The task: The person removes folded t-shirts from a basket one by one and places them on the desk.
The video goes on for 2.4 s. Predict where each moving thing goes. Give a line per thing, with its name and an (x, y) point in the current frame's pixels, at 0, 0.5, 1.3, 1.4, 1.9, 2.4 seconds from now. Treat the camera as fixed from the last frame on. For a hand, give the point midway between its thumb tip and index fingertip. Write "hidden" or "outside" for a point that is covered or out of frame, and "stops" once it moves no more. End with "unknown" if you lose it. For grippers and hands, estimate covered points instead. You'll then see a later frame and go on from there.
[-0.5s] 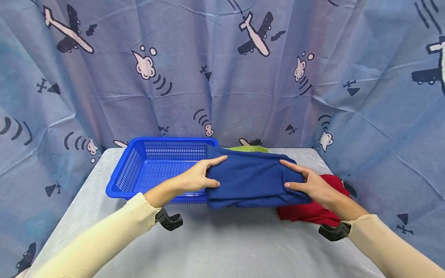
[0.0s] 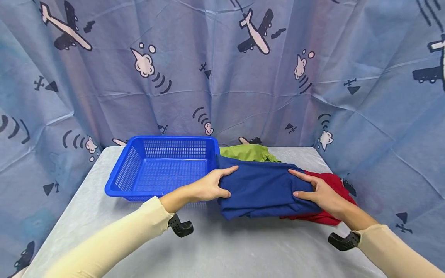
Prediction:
folded navy blue t-shirt: (264, 188) (269, 197) (260, 211) stops
left hand: (243, 180) (246, 190) (237, 209) (236, 210) (235, 213) unknown
right hand: (297, 181) (301, 189) (290, 205) (290, 206) (292, 211) unknown

